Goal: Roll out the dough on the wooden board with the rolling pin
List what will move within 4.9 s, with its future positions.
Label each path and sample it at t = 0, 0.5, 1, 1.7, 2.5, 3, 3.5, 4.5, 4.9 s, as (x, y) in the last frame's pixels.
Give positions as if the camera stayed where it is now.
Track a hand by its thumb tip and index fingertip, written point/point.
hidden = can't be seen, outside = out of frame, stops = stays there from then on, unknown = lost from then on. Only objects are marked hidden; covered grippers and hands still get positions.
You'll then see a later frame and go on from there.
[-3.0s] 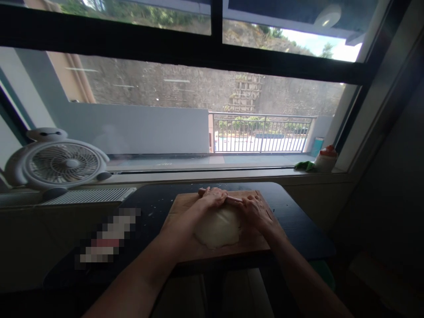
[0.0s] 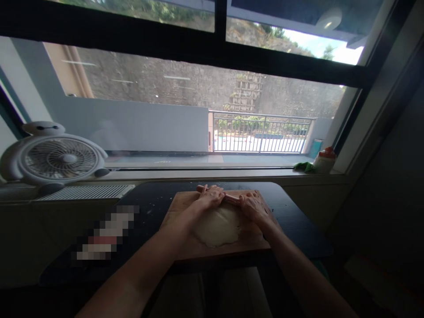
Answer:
wooden rolling pin: (229, 198) (226, 206) (230, 207) (241, 234) (247, 253) (260, 255) (254, 251) (295, 237) (295, 238)
right hand: (241, 199)/(242, 202) (243, 218)/(240, 216) (239, 220)/(238, 217) (245, 211)/(242, 215) (238, 210)/(232, 200) (251, 213)/(243, 208) (244, 215)/(242, 205) (253, 232)/(244, 222) (250, 233)/(241, 225)

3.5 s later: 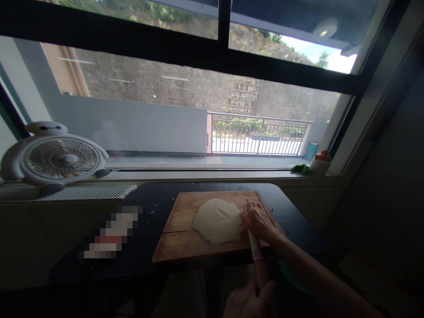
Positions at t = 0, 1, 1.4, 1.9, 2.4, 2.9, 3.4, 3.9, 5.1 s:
wooden rolling pin: (256, 248) (294, 234) (295, 234) (301, 235) (296, 233) (294, 234) (290, 226) (253, 188) (253, 186)
left hand: (269, 306)/(274, 281) (235, 225)/(239, 218) (236, 226)/(240, 220) (237, 226)/(240, 220) (238, 226)/(241, 220) (237, 230)/(241, 230) (238, 232)/(242, 229) (231, 226)/(231, 228) (232, 227)/(236, 226)
right hand: (245, 214)/(243, 205) (256, 230)/(247, 221) (253, 230)/(244, 223) (254, 233)/(246, 227) (252, 228)/(244, 221) (252, 229)/(245, 220) (252, 211)/(247, 204) (239, 172)/(244, 175) (242, 180)/(247, 187)

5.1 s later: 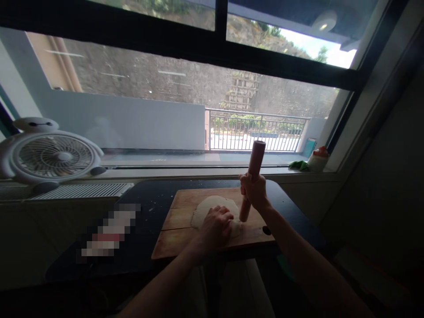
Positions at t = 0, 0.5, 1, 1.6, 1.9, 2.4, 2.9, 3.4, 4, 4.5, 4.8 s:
wooden rolling pin: (252, 182) (251, 184) (252, 187) (245, 183) (250, 184) (247, 184) (250, 180) (255, 180) (246, 171) (233, 168) (231, 163)
right hand: (241, 176)/(245, 182) (240, 178)/(244, 181) (242, 182)/(246, 188) (237, 178)/(242, 181) (240, 178)/(243, 182) (239, 178)/(244, 182) (241, 176)/(245, 180) (242, 180)/(246, 187) (237, 172)/(240, 174) (226, 166)/(229, 167) (222, 166)/(225, 167)

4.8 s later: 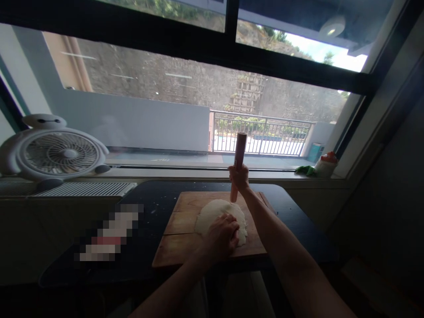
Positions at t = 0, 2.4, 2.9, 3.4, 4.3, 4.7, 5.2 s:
wooden rolling pin: (238, 168) (268, 220) hidden hidden (306, 270) (298, 267) (301, 266)
left hand: (237, 234)/(239, 237) (220, 215)/(223, 211) stops
right hand: (228, 171)/(232, 172) (254, 218)/(255, 215) unknown

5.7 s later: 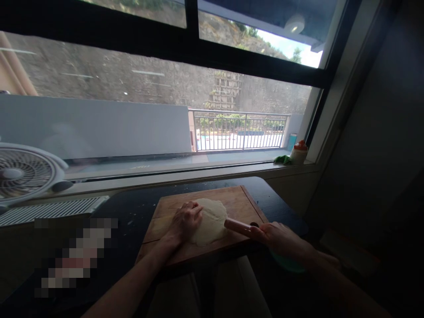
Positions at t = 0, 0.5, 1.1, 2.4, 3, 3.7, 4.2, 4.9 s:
wooden rolling pin: (273, 239) (273, 243) (251, 239) (255, 247) (195, 229) (196, 236) (195, 224) (197, 220)
left hand: (201, 213)/(204, 207) (200, 212)/(204, 207) (234, 217)/(234, 211) (238, 221)/(238, 212) (169, 226)/(175, 219) (177, 233)/(179, 222) (179, 212)/(177, 210) (178, 206)/(176, 208)
right hand: (252, 230)/(259, 244) (255, 230)/(260, 244) (267, 260)/(271, 259) (283, 268)/(281, 270) (217, 215)/(221, 223) (213, 232)/(215, 220) (211, 208)/(212, 204) (211, 200)/(212, 197)

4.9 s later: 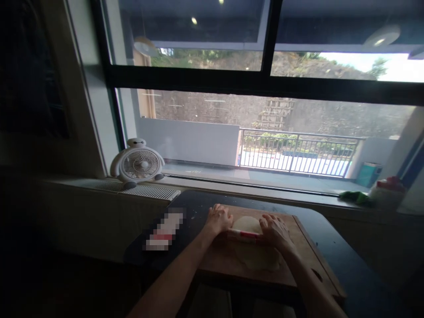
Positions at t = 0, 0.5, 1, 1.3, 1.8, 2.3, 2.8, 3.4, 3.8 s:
wooden rolling pin: (246, 235) (248, 237) (247, 234) (249, 239) (248, 229) (248, 230) (248, 230) (249, 225) (248, 240)
left hand: (232, 215)/(229, 216) (237, 221)/(234, 224) (238, 221)/(235, 223) (239, 227)/(237, 227) (240, 212)/(236, 215) (243, 217)/(239, 220) (243, 220)/(238, 223) (248, 214)/(244, 217) (251, 241)/(248, 229)
right hand: (263, 219)/(263, 217) (265, 225)/(263, 225) (264, 221)/(264, 217) (267, 228)/(264, 226) (266, 212)/(266, 213) (266, 214)/(266, 216) (268, 217)/(267, 215) (266, 213)/(266, 216) (273, 240)/(267, 233)

